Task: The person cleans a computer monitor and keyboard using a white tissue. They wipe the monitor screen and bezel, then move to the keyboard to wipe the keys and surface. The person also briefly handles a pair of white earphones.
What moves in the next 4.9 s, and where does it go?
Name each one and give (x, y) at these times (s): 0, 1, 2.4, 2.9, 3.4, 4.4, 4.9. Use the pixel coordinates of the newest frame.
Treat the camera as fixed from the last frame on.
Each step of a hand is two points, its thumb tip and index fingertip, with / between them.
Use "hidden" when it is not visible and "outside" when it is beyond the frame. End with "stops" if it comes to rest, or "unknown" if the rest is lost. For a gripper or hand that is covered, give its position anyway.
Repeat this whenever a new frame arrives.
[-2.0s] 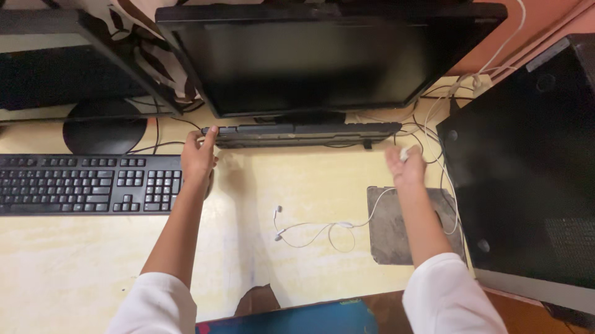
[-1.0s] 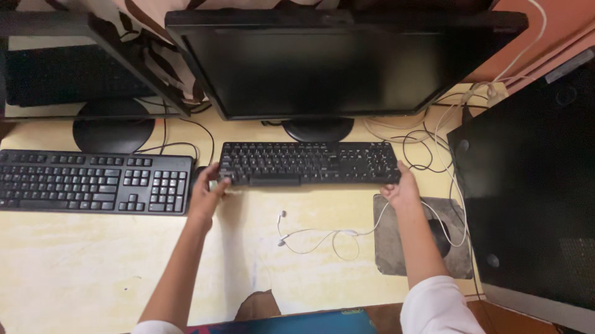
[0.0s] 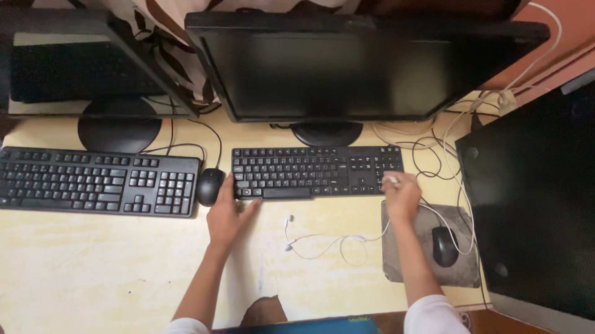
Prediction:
white tissue: (393, 180) (348, 162) (289, 152) (321, 152) (344, 155) (400, 154) (384, 177)
right hand: (390, 180)/(389, 175) (347, 164)/(346, 163) (290, 152)/(290, 151) (324, 151)/(322, 149) (350, 154)/(346, 152) (404, 155)/(403, 152) (387, 178)/(388, 178)

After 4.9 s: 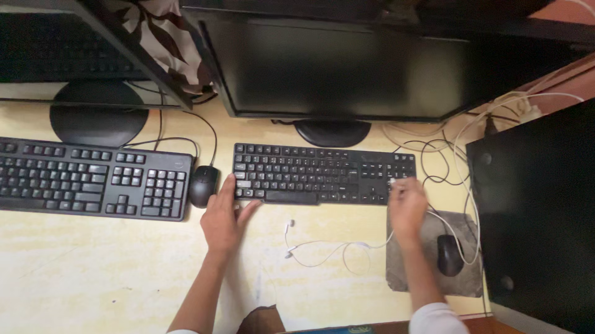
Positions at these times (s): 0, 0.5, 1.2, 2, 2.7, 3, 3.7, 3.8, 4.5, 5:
white tissue: (392, 183) (375, 189) (341, 175) (304, 172) (260, 194) (305, 187) (310, 177) (343, 172) (288, 191) (384, 173)
left hand: (260, 203)/(229, 175) (260, 201)/(229, 172) (261, 202)/(228, 173) (260, 202)/(228, 174) (257, 199)/(228, 172) (259, 199)/(228, 172) (261, 200)/(230, 173) (261, 199)/(230, 172) (260, 201)/(231, 174) (241, 197)/(231, 168)
right hand: (396, 184)/(397, 184) (375, 191)/(377, 189) (343, 181)/(347, 180) (305, 176)/(307, 175) (261, 194)/(263, 193) (308, 188)/(309, 187) (317, 179)/(318, 179) (348, 172)/(350, 173) (290, 195)/(293, 193) (387, 179)/(392, 177)

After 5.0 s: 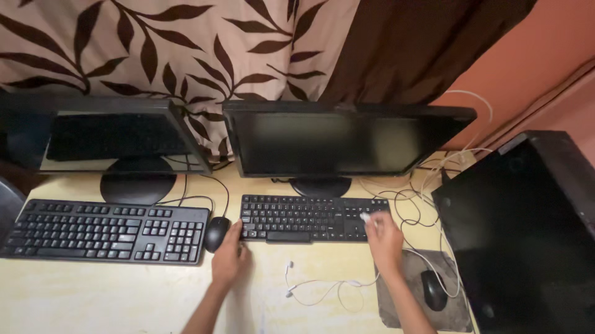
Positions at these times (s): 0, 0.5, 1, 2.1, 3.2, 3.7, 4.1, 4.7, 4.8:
white tissue: (365, 217) (295, 111) (427, 128) (299, 173) (304, 168) (450, 144) (414, 166) (272, 149) (294, 135)
left hand: (244, 242)/(237, 217) (261, 92)/(269, 73) (276, 84)/(278, 83) (276, 86)/(273, 90) (274, 87)/(272, 90) (276, 88)/(276, 90) stops
right hand: (369, 222)/(373, 220) (300, 113)/(300, 113) (433, 130)/(435, 128) (299, 172)/(303, 173) (303, 170)/(306, 168) (447, 145)/(452, 145) (422, 163)/(423, 163) (273, 152)/(274, 151) (295, 140)/(296, 137)

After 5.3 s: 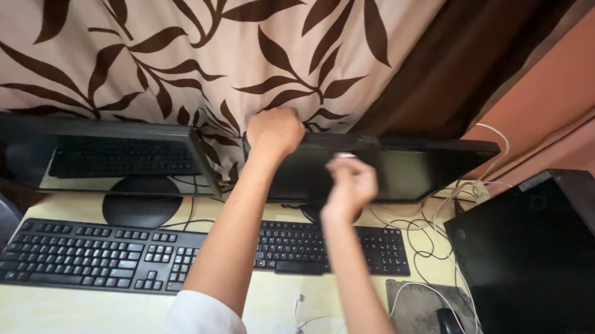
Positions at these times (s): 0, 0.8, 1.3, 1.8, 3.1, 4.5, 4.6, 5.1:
white tissue: (345, 156) (356, 185) (393, 218) outside outside outside outside (398, 261)
crumpled soiled tissue wad: hidden hidden (343, 227) outside outside hidden hidden hidden
left hand: (291, 123)/(289, 126) (284, 120)/(291, 119) (392, 237)/(380, 228) outside outside outside outside (388, 255)/(393, 255)
right hand: (340, 162)/(345, 162) (364, 193)/(362, 182) (419, 221)/(413, 216) outside outside outside outside (413, 285)/(414, 269)

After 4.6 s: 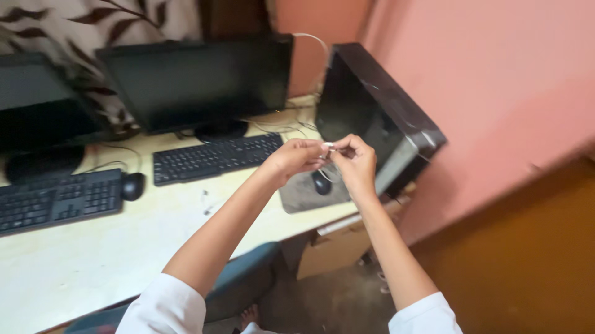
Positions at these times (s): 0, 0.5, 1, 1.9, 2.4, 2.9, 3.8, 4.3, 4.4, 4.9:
white tissue: (327, 148) (242, 114) (222, 96) (251, 48) (225, 75) (195, 159) (306, 106) (184, 127) (192, 105) (223, 128)
left hand: (322, 148)/(329, 149) (240, 116)/(252, 122) (208, 89)/(211, 94) (160, 53)/(158, 65) stops
right hand: (328, 149)/(332, 145) (246, 117)/(243, 107) (227, 94)/(227, 87) (253, 49)/(252, 45) (221, 76)/(231, 76) (194, 154)/(195, 153) (305, 104)/(308, 104) (187, 126)/(188, 125) (192, 108)/(194, 107) (224, 126)/(227, 125)

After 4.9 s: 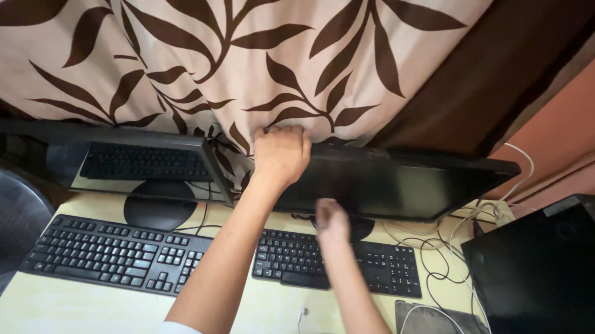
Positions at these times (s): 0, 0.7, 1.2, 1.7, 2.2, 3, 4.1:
white tissue: (326, 201) (397, 206) (458, 172) (319, 201) (331, 161) (283, 266) (263, 254)
left hand: (307, 134)/(297, 138) (307, 132)/(296, 137) (306, 133)/(296, 138) (307, 134)/(297, 139) (310, 132)/(299, 136) (278, 282)/(247, 250) (277, 280)/(247, 250)
right hand: (328, 200)/(332, 199) (401, 203)/(404, 201) (463, 174)/(466, 176) (320, 200)/(321, 198) (337, 166)/(338, 165) (289, 269)/(284, 261) (269, 260)/(263, 253)

